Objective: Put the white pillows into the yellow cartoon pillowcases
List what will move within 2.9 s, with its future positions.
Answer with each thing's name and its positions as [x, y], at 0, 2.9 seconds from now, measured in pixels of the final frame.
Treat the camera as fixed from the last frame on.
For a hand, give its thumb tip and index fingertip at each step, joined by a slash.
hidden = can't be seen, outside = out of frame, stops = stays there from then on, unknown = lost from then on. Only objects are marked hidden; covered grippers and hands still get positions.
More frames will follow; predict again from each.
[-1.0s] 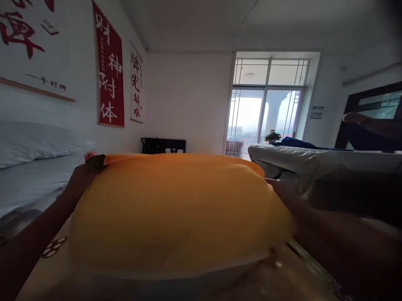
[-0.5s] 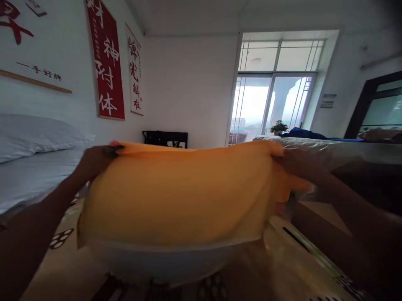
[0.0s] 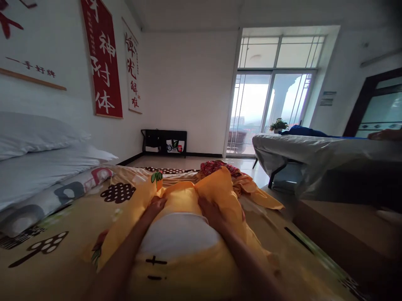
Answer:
yellow cartoon pillowcase: [179, 251] [177, 239]
white pillow: [178, 234] [174, 197]
left hand: [165, 197]/[167, 197] [139, 205]/[119, 213]
right hand: [202, 204]/[197, 198] [222, 191]/[227, 199]

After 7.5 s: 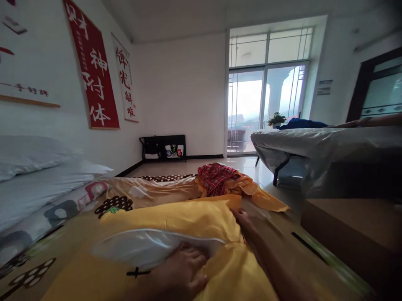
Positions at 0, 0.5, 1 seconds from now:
white pillow: [151, 247] [145, 259] [130, 266]
left hand: [209, 281]/[213, 266] [205, 286]/[207, 271] [196, 295]/[194, 289]
right hand: [226, 203]/[227, 210] [228, 189]/[227, 191] [214, 195]/[212, 194]

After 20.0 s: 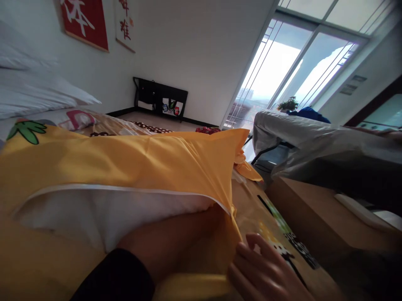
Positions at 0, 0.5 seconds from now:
yellow cartoon pillowcase: [135, 176] [148, 211]
right hand: [242, 262]/[234, 280] [227, 218]/[231, 220]

